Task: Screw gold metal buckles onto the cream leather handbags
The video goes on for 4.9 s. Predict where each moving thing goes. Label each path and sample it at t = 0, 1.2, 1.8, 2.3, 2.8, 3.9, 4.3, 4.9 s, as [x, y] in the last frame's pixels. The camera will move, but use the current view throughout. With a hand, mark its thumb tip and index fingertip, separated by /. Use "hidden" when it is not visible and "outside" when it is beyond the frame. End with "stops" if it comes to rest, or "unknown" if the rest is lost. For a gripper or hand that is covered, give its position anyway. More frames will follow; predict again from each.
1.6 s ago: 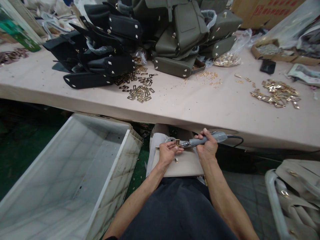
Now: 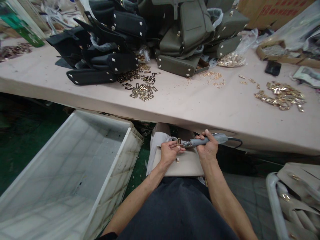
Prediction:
grey electric screwdriver: [204, 141] [232, 118] [235, 105] [233, 106] [232, 106] [233, 105] [233, 105] [219, 137]
right hand: [206, 130]/[209, 135] [238, 106]/[240, 112] [242, 91]/[242, 100] [236, 94]/[239, 99] [239, 91]/[239, 100] [236, 94]/[239, 99] [239, 92]/[241, 99] [217, 126]/[221, 131]

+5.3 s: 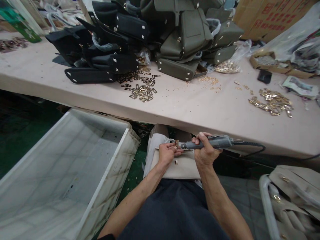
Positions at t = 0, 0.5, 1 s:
grey electric screwdriver: [210, 143] [207, 144] [199, 146]
right hand: [202, 133]/[205, 136] [198, 134]/[201, 137] [182, 141]/[186, 143]

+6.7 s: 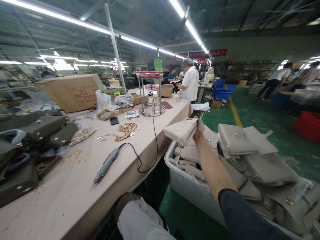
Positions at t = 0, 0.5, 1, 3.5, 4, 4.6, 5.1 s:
cream leather handbag: hidden [123, 207] outside hidden outside outside outside
gold metal buckle: hidden hidden hidden [121, 137] [109, 158] outside outside

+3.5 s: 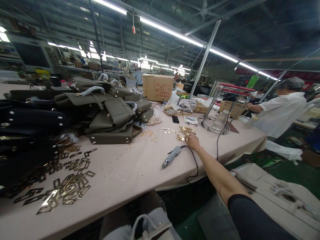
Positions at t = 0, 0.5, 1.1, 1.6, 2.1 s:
gold metal buckle: [186, 137] [186, 153] outside outside outside
right hand: [187, 140]/[185, 139] [187, 156]/[185, 157] outside outside outside

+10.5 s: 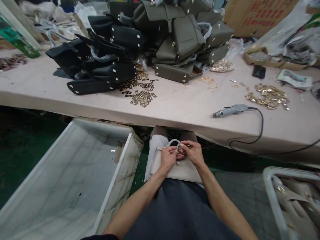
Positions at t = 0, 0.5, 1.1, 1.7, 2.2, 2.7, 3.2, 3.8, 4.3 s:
right hand: [181, 144]/[180, 144] [180, 145]/[179, 144] [179, 144]/[180, 144] [179, 145]/[180, 145] [182, 150]/[177, 145] [183, 151]/[178, 146] [183, 150]/[180, 146] [183, 150]/[179, 146] [180, 150]/[176, 148]

